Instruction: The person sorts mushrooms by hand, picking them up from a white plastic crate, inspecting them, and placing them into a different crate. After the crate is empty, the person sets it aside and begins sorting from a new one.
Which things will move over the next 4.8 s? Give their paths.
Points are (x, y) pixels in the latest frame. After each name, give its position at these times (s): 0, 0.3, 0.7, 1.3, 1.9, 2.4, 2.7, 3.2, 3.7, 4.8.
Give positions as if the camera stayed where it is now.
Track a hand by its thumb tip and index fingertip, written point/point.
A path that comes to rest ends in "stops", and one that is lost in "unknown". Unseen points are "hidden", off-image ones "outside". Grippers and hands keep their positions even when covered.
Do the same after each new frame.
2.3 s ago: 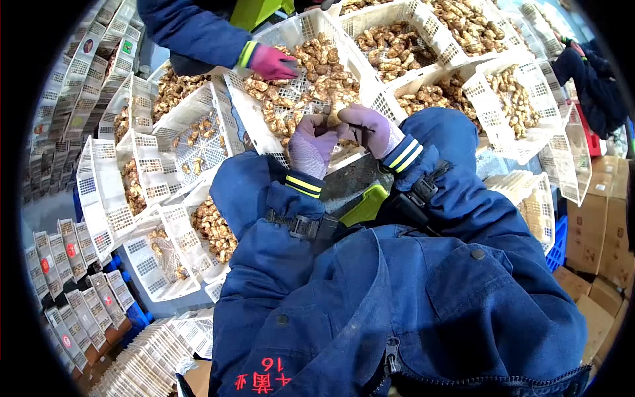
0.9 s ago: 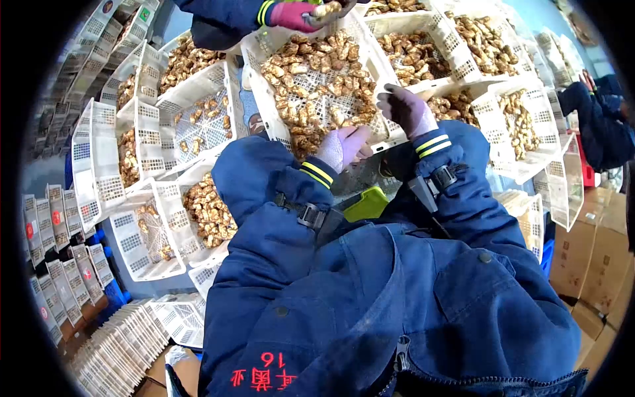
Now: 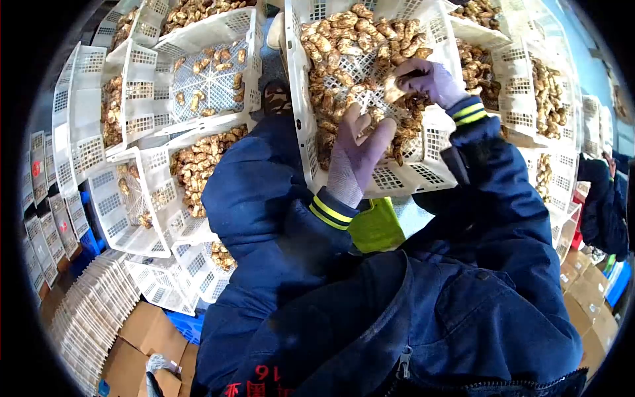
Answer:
thick brown mushroom: (393, 87) (408, 163) (393, 138) (380, 172) (383, 179) (392, 235) (385, 255) (384, 277) (391, 282) (381, 229)
curved brown and cream mushroom: hidden hidden hidden hidden (453, 108) (491, 181) (484, 216) (463, 253) (442, 232) (403, 237)
left hand: (385, 127)/(366, 108) (411, 169)/(413, 135) (375, 128)/(389, 109) (377, 124)/(396, 130) (391, 138)/(397, 129) (411, 228)/(419, 217) (407, 250)/(419, 225) (406, 246)/(426, 225) (423, 269)/(420, 214) (345, 215)/(400, 188)
right hand: (406, 83)/(396, 74) (378, 73)/(376, 56) (369, 80)/(375, 76) (332, 74)/(326, 52) (449, 102)/(436, 82) (511, 172)/(488, 153) (515, 214)/(497, 186) (495, 256)/(483, 214) (448, 248)/(446, 225) (422, 258)/(429, 214)

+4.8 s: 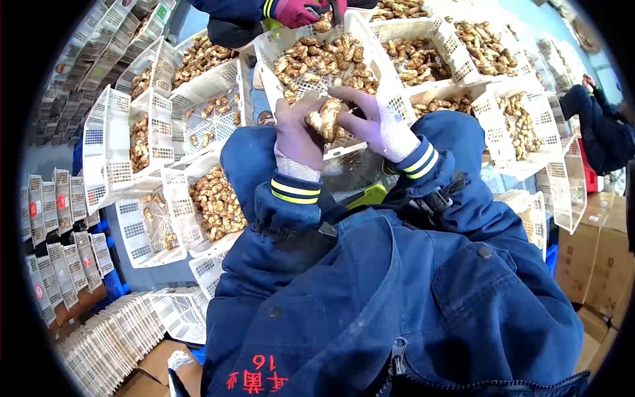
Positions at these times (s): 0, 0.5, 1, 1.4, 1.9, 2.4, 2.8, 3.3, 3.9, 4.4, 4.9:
thick brown mushroom: (316, 121) (324, 113) (361, 120) (334, 108) hidden hidden hidden hidden hidden hidden hidden
curved brown and cream mushroom: (329, 117) (340, 109) (364, 102) (343, 92) hidden hidden hidden hidden hidden hidden hidden
brown and cream mushroom: hidden hidden hidden hidden hidden (341, 107) (327, 71) (343, 90) (361, 88) hidden hidden
left hand: (280, 102)/(319, 93) (333, 112)/(323, 90) (337, 120)/(355, 121) (330, 124)/(333, 112) (263, 106)/(291, 97) (276, 90)/(284, 87) (317, 84)/(341, 100) (353, 105)/(341, 113) (339, 103)/(356, 109) (285, 90)/(296, 90) (293, 83)/(302, 84)
right hand: (342, 118)/(336, 93) (357, 106)/(342, 92) (379, 110)/(350, 88) (378, 94)/(360, 84) (370, 99)/(362, 92) (340, 115)/(343, 106) (338, 71)/(336, 78) (358, 101)/(356, 98) (374, 87)/(364, 85) (418, 71)/(406, 73) (346, 113)/(349, 112)

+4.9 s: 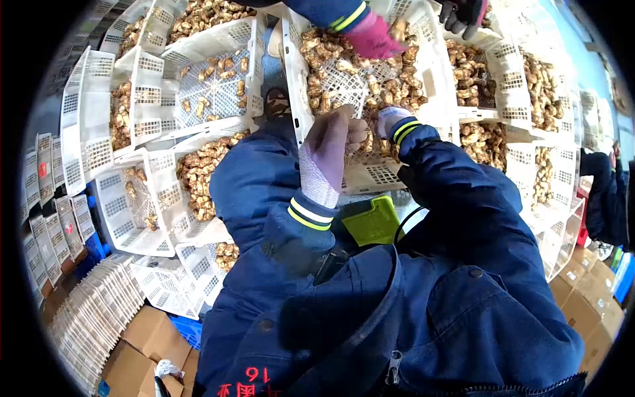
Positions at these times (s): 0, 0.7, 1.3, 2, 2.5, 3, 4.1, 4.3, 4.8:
brown and cream mushroom: hidden (402, 171) (437, 163) (427, 177) (420, 170) (437, 170) hidden hidden hidden
left hand: (343, 116)/(352, 112) (404, 180)/(406, 149) (398, 172)/(403, 181) (404, 181)/(417, 194) (401, 181)/(404, 178) (407, 193)/(418, 200) (397, 230)/(400, 225) (400, 214)/(398, 210) (401, 196)/(392, 198)
right hand: (381, 128)/(383, 124) (440, 167)/(417, 149) (437, 179)/(424, 158) (446, 187)/(435, 191) (437, 185)/(432, 186) (454, 193)/(448, 197) (423, 131)/(415, 118) (393, 132)/(388, 126) (400, 129)/(401, 126)

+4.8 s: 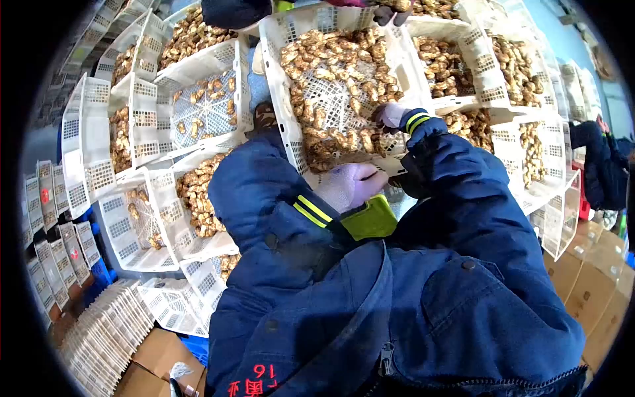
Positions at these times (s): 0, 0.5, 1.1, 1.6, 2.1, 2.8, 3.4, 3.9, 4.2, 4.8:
brown and cream mushroom: hidden hidden (383, 143) (377, 159) (384, 167) (374, 158) (397, 177) (406, 171) (398, 159) hidden
left hand: (383, 179)/(376, 184) (384, 183)/(374, 186) (371, 151)/(365, 121) (350, 142)/(363, 143) (377, 166)/(380, 140) (366, 153)/(362, 134) (341, 136)/(359, 138) (345, 138)/(363, 141) (344, 136)/(361, 139) (320, 125)/(330, 119)
right hand: (381, 125)/(382, 123) (368, 138)/(360, 130) (417, 142)/(390, 114) (383, 178)/(379, 159) (404, 162)/(389, 172) (395, 159)/(389, 153) (414, 176)/(396, 180) (416, 165)/(396, 155) (399, 166)/(393, 160) (552, 139)/(545, 127)

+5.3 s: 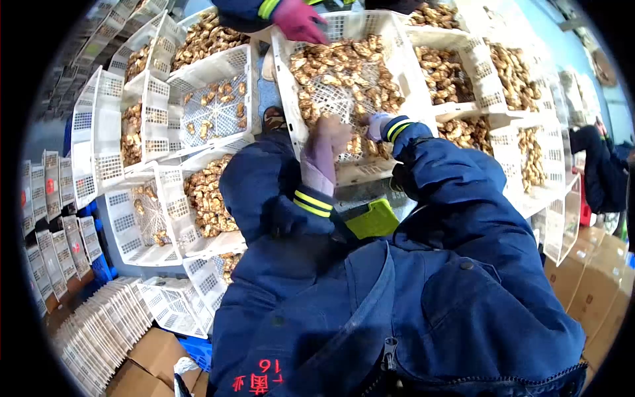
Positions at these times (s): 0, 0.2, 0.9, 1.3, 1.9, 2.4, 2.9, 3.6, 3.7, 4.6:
brown and cream mushroom: hidden hidden (397, 108) (396, 142) (380, 148) (409, 150) (451, 125) hidden hidden hidden
left hand: (322, 123)/(336, 118) (308, 119)/(331, 114) (353, 128)/(354, 124) (388, 158)/(391, 150) (383, 163)/(377, 148) (360, 134)/(367, 137) (356, 132)/(364, 134) (341, 127)/(350, 127) (341, 122)/(352, 124) (352, 134)/(349, 132)
right hand: (369, 135)/(365, 126) (367, 142)/(372, 139) (397, 114)/(390, 104) (420, 149)/(410, 121) (387, 158)/(385, 148) (419, 151)/(414, 152) (461, 124)/(451, 116) (385, 130)/(386, 130) (381, 131)/(385, 131) (386, 94)/(390, 96)

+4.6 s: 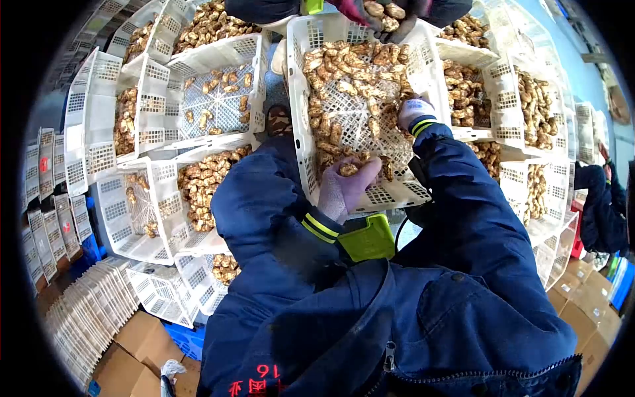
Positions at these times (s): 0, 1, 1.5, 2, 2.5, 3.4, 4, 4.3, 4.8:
small brown mushroom: (348, 169) (359, 180) (378, 231) (383, 239) (358, 173) (380, 196) (368, 180) (362, 191) hidden
small brown and cream mushroom: hidden (374, 177) (393, 232) (396, 246) (378, 178) (397, 203) (392, 186) (391, 194) hidden
brown capped mushroom: hidden hidden hidden (428, 204) (448, 209) (442, 183) (450, 198) (454, 203) (447, 209)
left hand: (366, 167)/(363, 164) (365, 161)/(369, 145) (399, 225)/(408, 213) (403, 218)/(418, 221) (358, 189)/(368, 158) (402, 214)/(398, 185) (376, 196)/(388, 182) (368, 202)/(377, 183) (360, 244)/(382, 215)
right hand: (405, 113)/(408, 114) (400, 116)/(390, 116) (455, 193)/(437, 166) (437, 202)/(428, 201) (459, 215)/(443, 201) (449, 191)/(443, 177) (452, 204)/(434, 183) (457, 209)/(442, 186) (450, 223)/(439, 195)

